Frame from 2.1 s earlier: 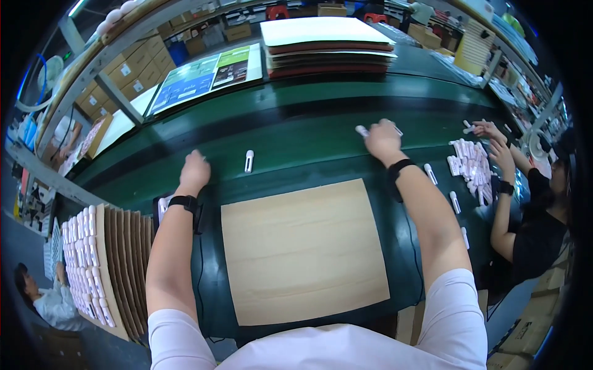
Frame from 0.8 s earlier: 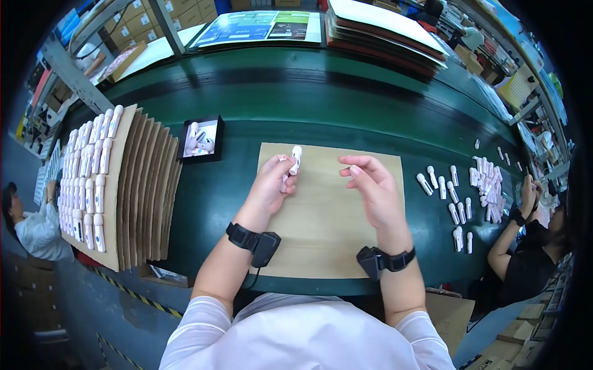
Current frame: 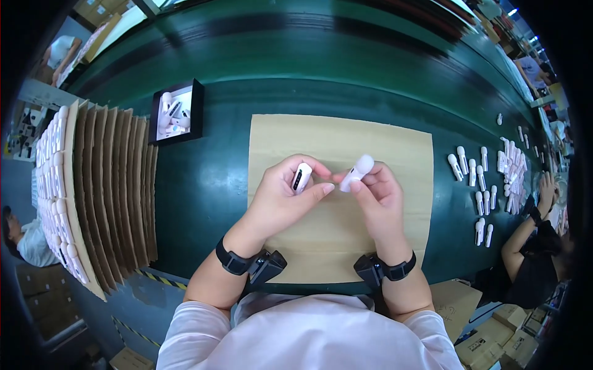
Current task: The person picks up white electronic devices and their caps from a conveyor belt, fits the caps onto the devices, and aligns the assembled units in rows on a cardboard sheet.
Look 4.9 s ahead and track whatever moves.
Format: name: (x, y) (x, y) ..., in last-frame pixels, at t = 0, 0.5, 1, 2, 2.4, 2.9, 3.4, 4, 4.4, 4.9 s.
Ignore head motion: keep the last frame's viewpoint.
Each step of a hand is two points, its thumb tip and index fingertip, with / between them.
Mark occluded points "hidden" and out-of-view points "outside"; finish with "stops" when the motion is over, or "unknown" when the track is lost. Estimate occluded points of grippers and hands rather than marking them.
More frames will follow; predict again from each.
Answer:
white wand-shaped device: (357, 173) hidden hidden (339, 189) (331, 176) (278, 147) (277, 133) (271, 134) stops
white wand-shaped device: (301, 178) hidden hidden (304, 180) (269, 173) (277, 185) (278, 186) (284, 199) (300, 195) (294, 201)
left hand: (329, 189)/(325, 171) (326, 203)/(326, 182) (328, 201)/(327, 183) (327, 196)/(328, 180) (277, 177)/(275, 173) (281, 190)/(281, 181) (283, 191)/(278, 186) (298, 206)/(295, 184) (286, 204)/(285, 187) (290, 212)/(291, 192)
right hand: (348, 185)/(347, 167) (341, 201)/(343, 184) (339, 201)/(342, 185) (338, 196)/(344, 182) (334, 179)/(335, 162) (289, 162)/(282, 152) (285, 151)/(280, 140) (301, 202)/(296, 181) (321, 204)/(325, 183) (312, 212)/(314, 191)

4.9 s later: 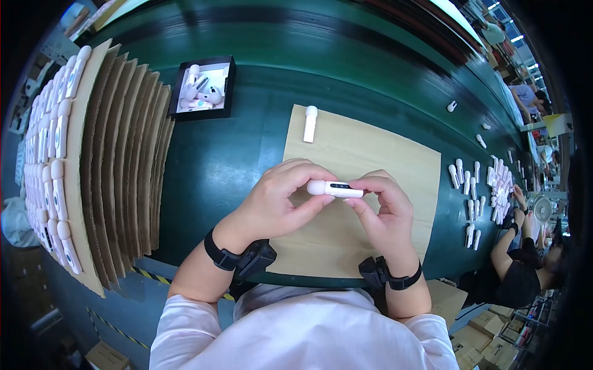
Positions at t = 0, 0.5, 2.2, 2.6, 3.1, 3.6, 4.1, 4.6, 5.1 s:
white wand-shaped device: (335, 189) (335, 191) (326, 130) stops
white wand-shaped device: (451, 106) (451, 106) (451, 106) (451, 106) (407, 78) (454, 222) (438, 284) stops
left hand: (325, 200)/(330, 180) (323, 197)/(332, 181) (309, 207)/(310, 178) (308, 207)/(308, 179) (309, 197)/(305, 177) (324, 203)/(326, 179) (348, 257)/(356, 239) (357, 264)/(363, 245) unknown
right hand: (345, 202)/(351, 182) (344, 199)/(349, 182) (328, 150)/(326, 137) (372, 114)/(372, 102) (407, 83)/(406, 73) (389, 209)/(399, 197) (368, 259)/(376, 241) (371, 263)/(388, 248) (375, 261)/(391, 250)

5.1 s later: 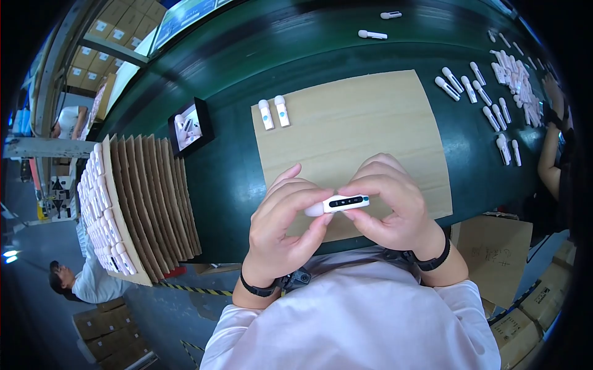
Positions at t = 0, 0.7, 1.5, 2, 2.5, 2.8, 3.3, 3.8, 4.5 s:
white wand-shaped device: (337, 204) (311, 167) (298, 112) (296, 108) stops
white wand-shaped device: (372, 35) (372, 35) (372, 35) (344, 39) (320, 43) (294, 150) (319, 195) (315, 201) (319, 194)
right hand: (349, 208)/(345, 190) (329, 173)/(321, 160) (315, 130)/(312, 122) (330, 66)/(328, 58) (330, 54)/(335, 47) (320, 161)/(315, 142) (337, 202)/(335, 184) (338, 205)/(332, 182) (336, 201)/(331, 180)

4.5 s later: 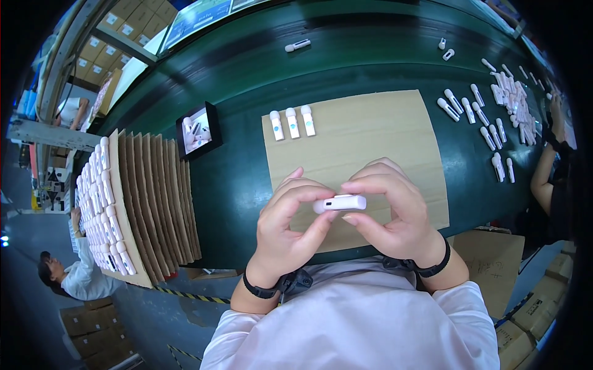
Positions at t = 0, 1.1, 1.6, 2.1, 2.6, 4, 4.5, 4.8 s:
white wand-shaped device: (339, 203) (328, 127) (323, 114) stops
white wand-shaped device: (297, 45) (297, 45) (297, 45) (297, 45) (235, 55) (263, 73) (320, 115) (310, 139)
white wand-shaped device: (442, 43) (442, 43) (442, 43) (442, 43) (397, 15) hidden (463, 75) (463, 75)
white wand-shaped device: (448, 55) (448, 55) (448, 55) (448, 55) (398, 21) hidden (464, 87) (464, 87)
white wand-shaped device: (488, 65) (488, 65) (488, 65) (488, 65) (488, 65) (447, 27) (385, 134) (376, 137)
right hand: (348, 211)/(346, 191) (340, 146)/(334, 137) (343, 123)/(337, 109) (422, 62)/(420, 54) (399, 54)/(399, 49) (428, 56)/(429, 56) (376, 161)/(371, 141) (373, 173)/(369, 150)

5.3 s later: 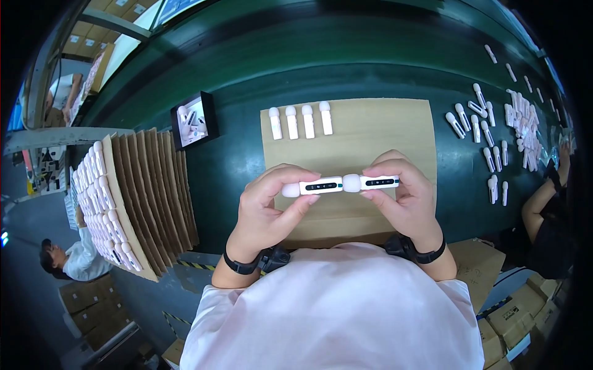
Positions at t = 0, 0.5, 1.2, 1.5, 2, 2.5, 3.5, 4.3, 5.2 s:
white wand-shaped device: (312, 187) (319, 191) (317, 183) (333, 190) (340, 163) (349, 122) (343, 114) stops
white wand-shaped device: (372, 182) (375, 186) (375, 178) (356, 188) (362, 156) (363, 122) (361, 114) (353, 111) (353, 111)
white wand-shaped device: (491, 54) (491, 54) (491, 54) (491, 54) (491, 54) (491, 54) (491, 54) (491, 54) (414, 27)
left hand: (312, 197)/(312, 177) (313, 200)/(315, 182) (314, 189)/(320, 174) (321, 193)/(328, 178) (337, 167)/(339, 150) (348, 148)/(351, 141) (340, 192)/(347, 167) (324, 238)/(332, 203) (276, 248)/(274, 212)
right hand: (363, 194)/(366, 176) (363, 197)/(367, 180) (371, 187)/(374, 172) (358, 188)/(345, 175) (363, 160)/(362, 143) (369, 141)/(366, 134) (369, 141)/(364, 128) (415, 111)/(411, 91) (413, 33)/(418, 30)

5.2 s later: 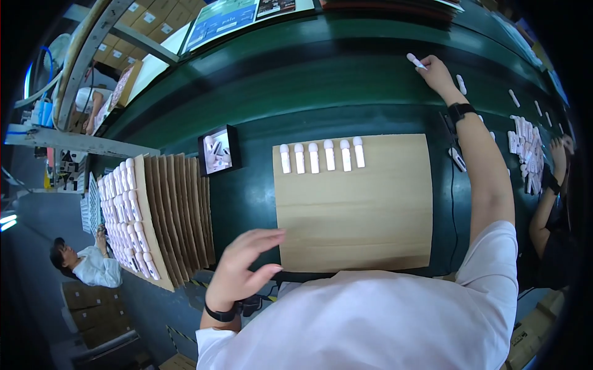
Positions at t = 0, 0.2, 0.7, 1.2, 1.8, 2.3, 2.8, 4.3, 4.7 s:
white wand-shaped device: (417, 62) (408, 85) (381, 210) (363, 216) (360, 216) (363, 202) (378, 168) (372, 151) (372, 151)
white wand-shaped device: (461, 84) (461, 84) (461, 84) (461, 84) (461, 84) (461, 84) (461, 84) (461, 84) (372, 76)
left hand: (285, 271)/(285, 239) (275, 251)/(277, 223) (347, 223)/(350, 200) (341, 223)/(343, 207) (341, 223)/(345, 207) (348, 214)/(347, 196) (343, 223)/(346, 203) (345, 219)/(348, 196) (346, 219)/(347, 197)
right hand: (417, 68)/(421, 64) (411, 98)/(411, 88) (368, 222)/(367, 208) (359, 225)/(360, 206) (358, 224)/(361, 208) (364, 206)/(365, 196) (383, 182)/(381, 172) (385, 96)/(380, 85) (370, 80)/(365, 74)

